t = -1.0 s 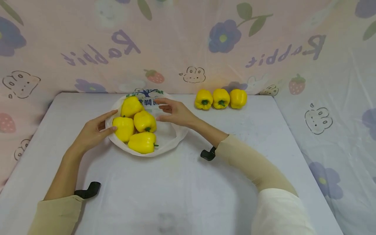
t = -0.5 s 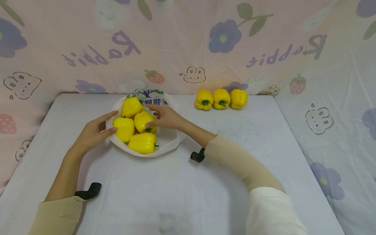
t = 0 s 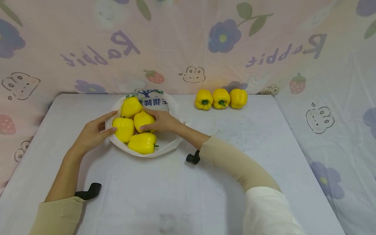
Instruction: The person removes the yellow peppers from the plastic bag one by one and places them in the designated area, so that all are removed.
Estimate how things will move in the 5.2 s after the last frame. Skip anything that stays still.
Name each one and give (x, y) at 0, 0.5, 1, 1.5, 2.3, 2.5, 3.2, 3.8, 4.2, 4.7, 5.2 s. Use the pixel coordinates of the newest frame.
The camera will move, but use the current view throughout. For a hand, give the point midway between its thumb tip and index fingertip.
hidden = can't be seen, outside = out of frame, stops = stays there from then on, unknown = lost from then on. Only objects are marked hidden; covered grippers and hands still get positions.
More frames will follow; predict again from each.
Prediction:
yellow bell pepper: (145, 122) (144, 121) (150, 112) (162, 107) (192, 107) (197, 109) (207, 116) stops
right hand: (141, 118) (141, 118) (148, 108) (160, 104) (192, 103) (196, 105) (208, 111) (208, 110) (210, 110) (211, 106) (197, 108)

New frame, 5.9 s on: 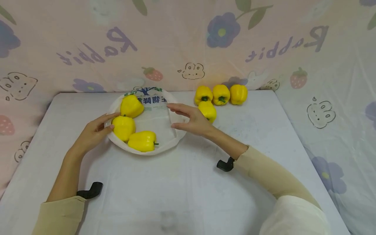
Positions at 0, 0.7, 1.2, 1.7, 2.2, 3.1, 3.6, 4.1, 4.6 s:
yellow bell pepper: (142, 141) (142, 141) (142, 141) (143, 143) (146, 136) (164, 118) (180, 111) (195, 106) (211, 101)
right hand: (170, 116) (150, 132) (142, 138) (141, 143) (144, 137) (161, 117) (177, 110) (194, 103) (211, 99)

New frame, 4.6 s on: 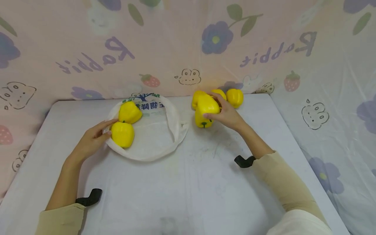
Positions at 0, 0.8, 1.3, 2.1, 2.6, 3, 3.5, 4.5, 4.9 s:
yellow bell pepper: (208, 106) (226, 109) (225, 114) (223, 116) stops
right hand: (207, 103) (225, 104) (226, 110) (225, 110) (227, 108) (223, 105) (209, 102) (166, 114) (148, 120)

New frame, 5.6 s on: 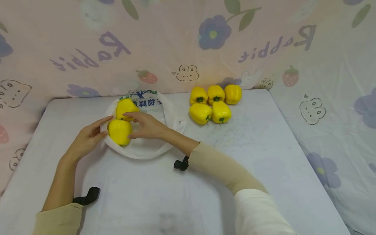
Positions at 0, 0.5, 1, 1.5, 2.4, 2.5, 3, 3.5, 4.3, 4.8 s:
yellow bell pepper: (120, 132) (119, 132) (119, 131) (122, 127) (147, 120) (150, 118) (168, 110) (186, 106) (213, 96) (227, 93)
right hand: (125, 127) (119, 131) (116, 131) (120, 126) (147, 118) (151, 116) (169, 109) (188, 105) (218, 94) (232, 91)

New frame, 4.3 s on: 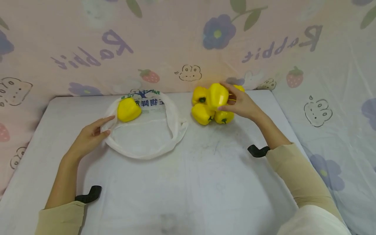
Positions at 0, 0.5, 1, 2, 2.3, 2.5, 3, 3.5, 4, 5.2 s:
yellow bell pepper: (217, 97) (231, 94) (240, 98) (242, 112) (241, 113) stops
right hand: (221, 94) (236, 92) (246, 97) (247, 110) (245, 111) (244, 111) (248, 107) (241, 99) (221, 97) (175, 97)

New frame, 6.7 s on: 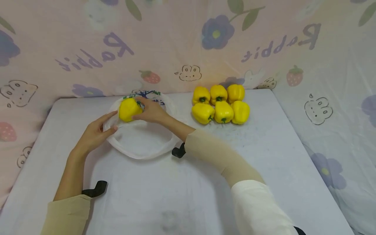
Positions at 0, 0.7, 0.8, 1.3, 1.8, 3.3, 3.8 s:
yellow bell pepper: (130, 110) (128, 109) (128, 109) (127, 108) (128, 108) (148, 110) (163, 113)
right hand: (134, 107) (128, 107) (128, 107) (127, 108) (128, 106) (147, 109) (163, 112)

